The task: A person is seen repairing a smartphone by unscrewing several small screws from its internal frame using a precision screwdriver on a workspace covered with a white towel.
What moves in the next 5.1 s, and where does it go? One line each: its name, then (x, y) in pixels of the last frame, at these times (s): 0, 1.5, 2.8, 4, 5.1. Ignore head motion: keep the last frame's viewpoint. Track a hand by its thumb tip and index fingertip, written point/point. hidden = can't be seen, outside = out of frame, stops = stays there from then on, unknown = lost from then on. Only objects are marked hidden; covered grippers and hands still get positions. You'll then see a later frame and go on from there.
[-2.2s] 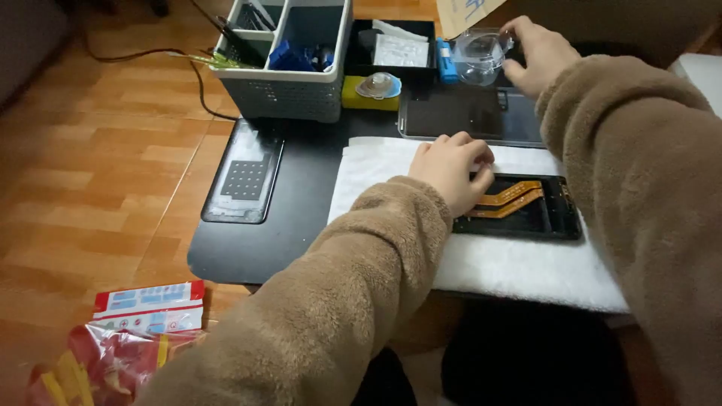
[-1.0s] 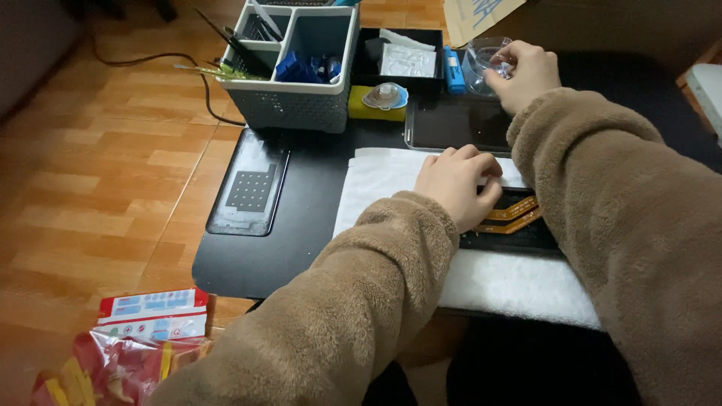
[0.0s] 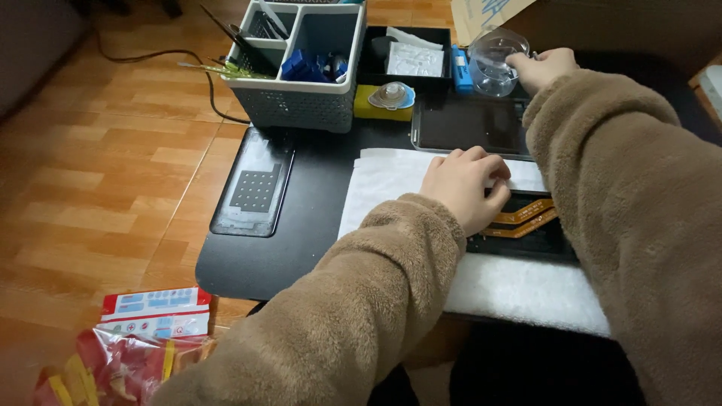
clear plastic cup: (498, 63) (485, 63) (491, 63) (491, 57) (521, 104)
right hand: (506, 60)/(523, 80) (474, 76)/(488, 72) (474, 58)/(546, 15) (474, 68)/(523, 20) (608, 124)/(586, 107)

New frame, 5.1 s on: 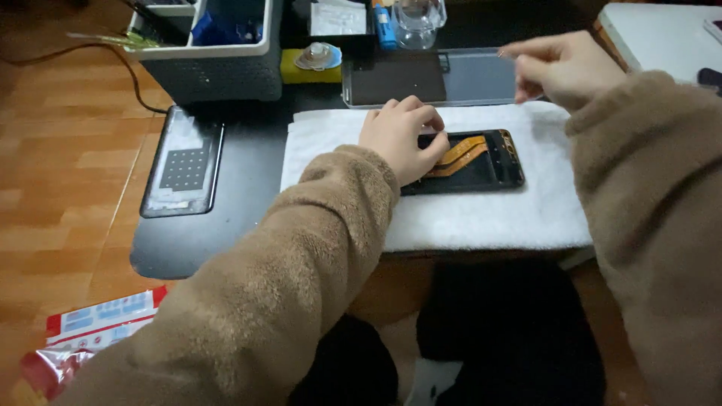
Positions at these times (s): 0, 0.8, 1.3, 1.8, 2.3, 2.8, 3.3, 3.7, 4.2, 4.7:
opened black smartphone: (451, 161) (453, 168) (451, 170) (426, 180) (426, 180) (426, 180) (426, 180) (426, 180) (411, 172) (409, 173)
small precision screwdriver: hidden (567, 90) (528, 111) (489, 125) (477, 128) (491, 131) (473, 131) (479, 120) stops
left hand: (446, 134)/(441, 135) (466, 156)/(452, 142) (477, 204)/(472, 134) (477, 212)/(462, 138) outside/(536, 293) (371, 188)/(401, 160) (503, 280)/(515, 211) (451, 167)/(444, 128) (475, 192)/(451, 133) (475, 191)/(451, 135)
right hand: (518, 64)/(500, 52) (578, 76)/(554, 111) (532, 95)/(524, 98) (492, 89)/(487, 121) (480, 91)/(476, 119) (497, 98)/(489, 121) (481, 99)/(470, 123) (476, 95)/(475, 121) (470, 97)/(473, 120) (468, 103)/(485, 125)

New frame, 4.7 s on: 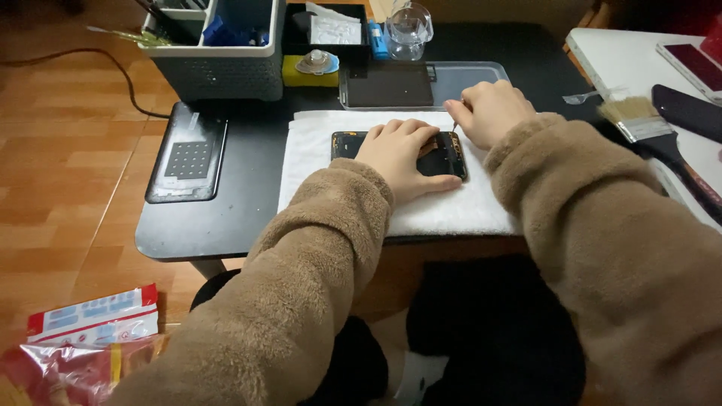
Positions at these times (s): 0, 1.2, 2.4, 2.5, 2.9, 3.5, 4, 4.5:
right hand: (452, 102)/(468, 123) (460, 112)/(443, 107) (443, 117)/(449, 115) (448, 124)/(446, 116) (452, 133)/(457, 135) (453, 132)/(457, 139) (448, 126)/(452, 127) (460, 97)/(464, 117)

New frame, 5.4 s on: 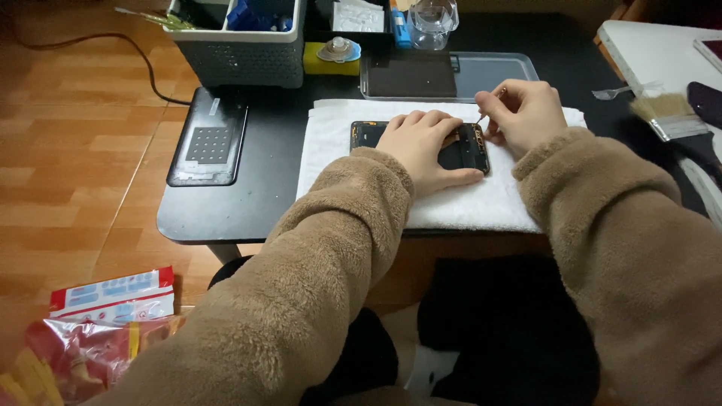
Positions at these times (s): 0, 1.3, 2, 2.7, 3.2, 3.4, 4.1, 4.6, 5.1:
small precision screwdriver: (487, 109) (479, 114) (468, 95) (457, 78) (459, 79) (458, 79) (466, 78) (483, 101) (497, 117)
left hand: (482, 175)/(460, 123) (480, 176)/(462, 126) (479, 178)/(462, 127) (480, 176)/(461, 123) (480, 176)/(460, 122) (479, 176)/(461, 124) (480, 175)/(461, 123) (481, 175)/(461, 122) (482, 174)/(461, 108)
right hand: (470, 93)/(482, 113) (470, 130)/(479, 129) (471, 125)/(479, 125) (453, 80)/(454, 85) (455, 76)/(452, 87) (457, 77)/(452, 88) (464, 83)/(458, 85) (477, 98)/(478, 107) (489, 109)/(489, 127)

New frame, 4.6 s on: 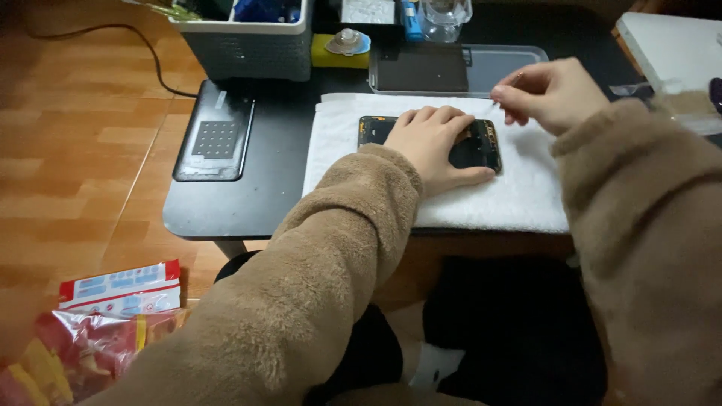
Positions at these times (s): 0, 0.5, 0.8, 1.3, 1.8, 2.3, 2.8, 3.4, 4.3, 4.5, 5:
small precision screwdriver: (499, 98) (513, 115) (511, 123) (505, 117) (502, 119) stops
left hand: (494, 175)/(474, 119) (495, 174)/(475, 105) (493, 175)/(473, 117) (493, 175)/(473, 123) (494, 175)/(473, 122) (493, 175)/(472, 122) (492, 175)/(473, 124) (492, 175)/(472, 124) (493, 175)/(473, 123) (493, 176)/(476, 114) (489, 159)/(479, 133)
right hand: (492, 94)/(493, 104) (505, 106)/(503, 125) (501, 114)/(501, 131) (495, 108)/(501, 137) (489, 105)/(521, 137) (489, 106)/(516, 137) (491, 122)/(506, 130) (489, 125)/(503, 133) (485, 107)/(488, 99) (496, 117)/(487, 100) (491, 116)/(490, 103)

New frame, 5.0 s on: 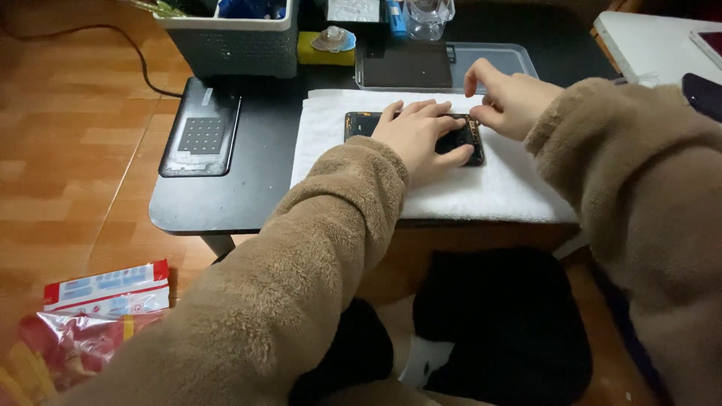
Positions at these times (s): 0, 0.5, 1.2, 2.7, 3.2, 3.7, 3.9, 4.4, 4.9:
small precision screwdriver: (479, 109) (481, 117) (474, 124) (483, 117) (484, 117) (484, 116) (483, 116) (489, 110) (485, 117)
right hand: (473, 109)/(472, 97) (474, 103)/(478, 125) (475, 132)/(471, 130) (484, 108)/(474, 107) (479, 105)/(476, 103) (478, 106)/(476, 103) (479, 106)/(477, 104) (484, 102)/(483, 96) (478, 110)/(478, 107)

